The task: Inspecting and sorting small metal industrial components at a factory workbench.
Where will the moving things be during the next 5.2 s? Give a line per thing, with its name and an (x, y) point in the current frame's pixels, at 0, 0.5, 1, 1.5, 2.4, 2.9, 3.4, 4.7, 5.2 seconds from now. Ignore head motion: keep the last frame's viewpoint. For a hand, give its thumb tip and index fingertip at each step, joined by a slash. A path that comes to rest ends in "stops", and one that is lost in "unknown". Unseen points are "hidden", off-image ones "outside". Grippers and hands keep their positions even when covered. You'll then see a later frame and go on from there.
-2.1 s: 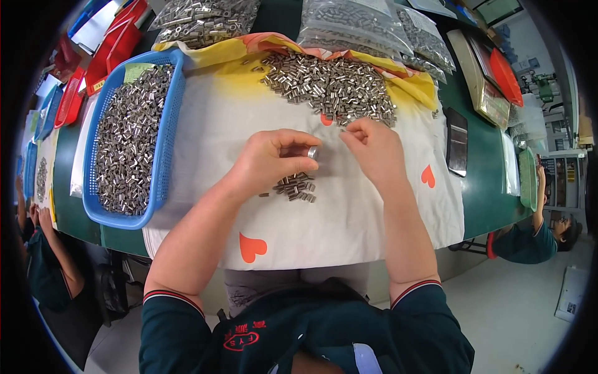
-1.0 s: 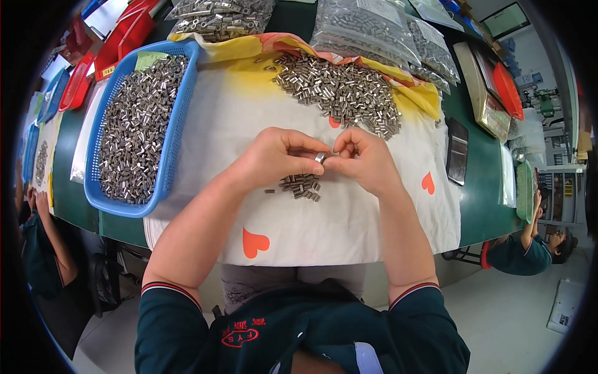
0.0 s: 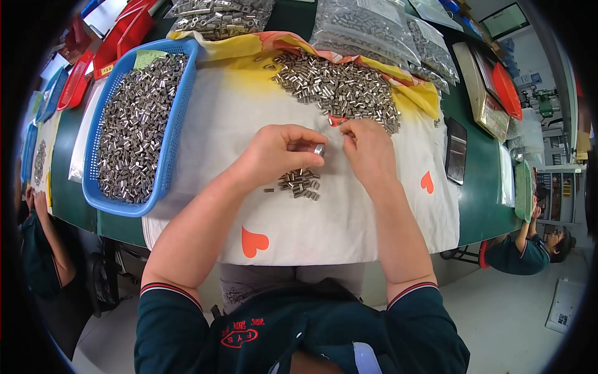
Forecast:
round metal ring gauge: (319, 150) (319, 147) (323, 156) (315, 137) (323, 153) (315, 136) (316, 140) (314, 132) (317, 141)
left hand: (320, 161)/(322, 146) (316, 157)/(322, 138) (321, 166)/(327, 149) (315, 148)/(319, 126) (321, 164)/(324, 147) (313, 143)/(318, 126) (315, 151)/(318, 133) (313, 140)/(317, 123) (318, 153)/(323, 133)
right hand: (348, 137)/(346, 131) (330, 154)/(331, 146) (335, 152)/(340, 145) (336, 133)/(337, 133) (343, 138)/(342, 132) (337, 138)/(337, 134) (328, 149)/(329, 145) (358, 129)/(357, 127) (330, 149)/(329, 142)

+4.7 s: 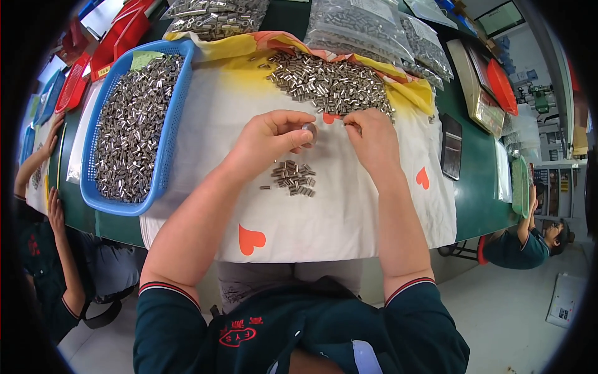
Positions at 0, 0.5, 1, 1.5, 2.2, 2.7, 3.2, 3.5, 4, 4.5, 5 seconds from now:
round metal ring gauge: (308, 130) (312, 139) (314, 145) (312, 147) (313, 142) (312, 141) (315, 148) (311, 140) (314, 142) (312, 142) (315, 147)
left hand: (308, 137)/(312, 121) (313, 150)/(317, 130) (314, 157)/(317, 137) (312, 158)/(316, 136) (309, 154)/(315, 134) (312, 153)/(314, 135) (315, 160)/(319, 143) (312, 150)/(316, 131) (313, 153)/(317, 134) (313, 155)/(313, 137) (315, 160)/(319, 141)
right hand: (352, 127)/(352, 124) (325, 146)/(324, 139) (325, 150)/(325, 144) (361, 135)/(364, 131) (348, 141)/(346, 138) (324, 149)/(326, 146) (363, 128)/(364, 122) (354, 133)/(355, 131) (328, 149)/(327, 143) (323, 151)/(324, 146) (358, 124)/(360, 123)

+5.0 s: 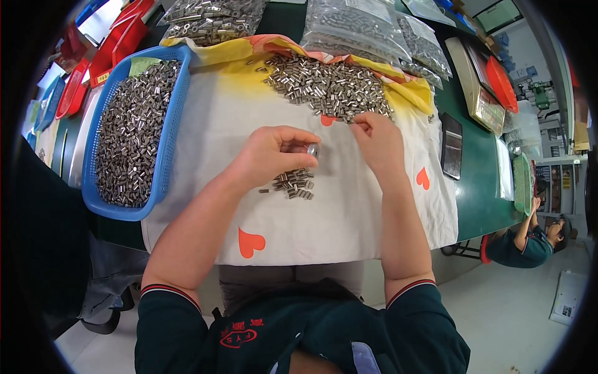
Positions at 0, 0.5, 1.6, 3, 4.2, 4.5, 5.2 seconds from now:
left hand: (313, 162)/(317, 143) (309, 156)/(314, 135) (312, 162)/(315, 145) (310, 154)/(314, 137) (308, 148)/(312, 126) (310, 153)/(312, 133) (310, 157)/(313, 137)
right hand: (357, 125)/(358, 124) (325, 150)/(323, 145) (340, 139)/(339, 132) (324, 152)/(324, 145) (323, 149)/(322, 142) (320, 149)/(321, 143) (347, 129)/(351, 125)

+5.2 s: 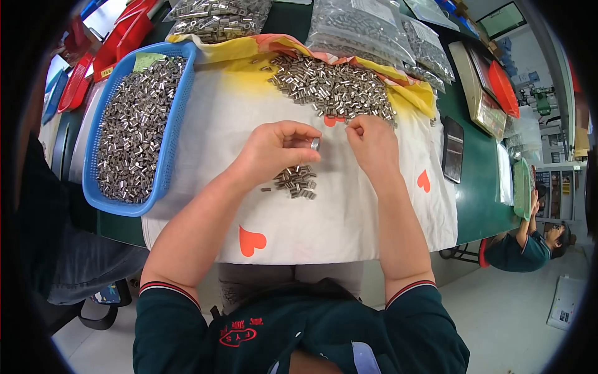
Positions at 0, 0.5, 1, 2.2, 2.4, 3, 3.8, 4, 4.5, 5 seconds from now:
right hand: (350, 130)/(354, 127) (326, 149)/(326, 143) (345, 133)/(346, 129) (327, 155)/(328, 148) (332, 126)/(331, 120) (331, 140)/(329, 137) (329, 122)/(333, 115) (327, 116)/(331, 113) (324, 148)/(325, 141) (341, 128)/(341, 124)

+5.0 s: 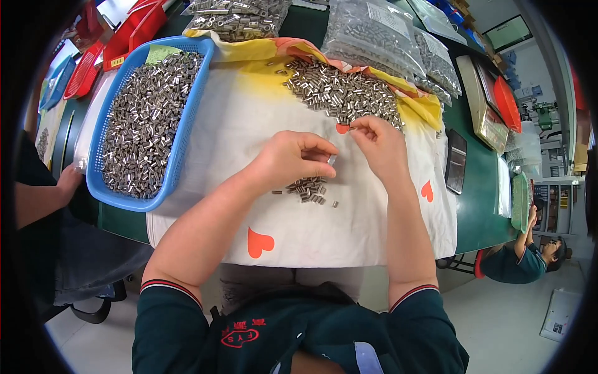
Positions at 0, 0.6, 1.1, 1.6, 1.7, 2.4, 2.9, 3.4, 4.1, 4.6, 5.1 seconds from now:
round metal ring gauge: (332, 160) (331, 160) (329, 147) (327, 149) (327, 148) (328, 151) (326, 145) (324, 150) (341, 159) (334, 139) (337, 141)
left hand: (330, 171)/(332, 153) (330, 173)/(333, 157) (327, 160)/(332, 144) (326, 159)/(329, 143) (325, 160)/(328, 143) (326, 162)/(330, 146) (325, 153)/(328, 137) (323, 159)/(325, 143) (337, 171)/(336, 153) (334, 149)/(334, 135) (334, 151)/(335, 135)
right hand: (351, 135)/(351, 131) (354, 143)/(356, 142) (348, 147)/(346, 144) (337, 158)/(338, 152) (339, 158)/(339, 152) (351, 133)/(350, 131) (343, 151)/(343, 146) (335, 160)/(338, 156) (344, 128)/(346, 124) (349, 128)/(350, 127) (346, 150)/(345, 146)

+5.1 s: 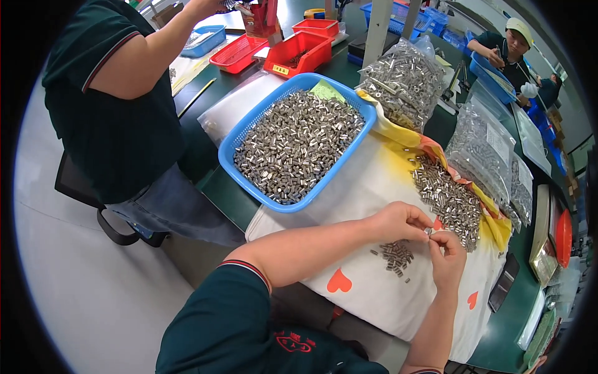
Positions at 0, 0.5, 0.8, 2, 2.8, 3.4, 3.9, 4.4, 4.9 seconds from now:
round metal ring gauge: (429, 232) (426, 232) (421, 233) (426, 227) (420, 230) (418, 233) (416, 238) (423, 251) (423, 252)
left hand: (424, 238)/(429, 226) (423, 240)/(427, 227) (417, 239)/(422, 229) (422, 235)/(426, 223) (416, 236)/(424, 224) (414, 240)/(422, 228) (413, 244)/(420, 232) (416, 259)/(426, 244) (416, 263)/(425, 249)
right hand: (431, 241)/(432, 238) (431, 240)/(433, 238) (424, 243)/(426, 239) (426, 239)/(429, 232) (426, 238)/(429, 234) (425, 244)/(428, 241) (425, 242)/(427, 239) (445, 230)/(447, 229) (444, 234)/(444, 229)

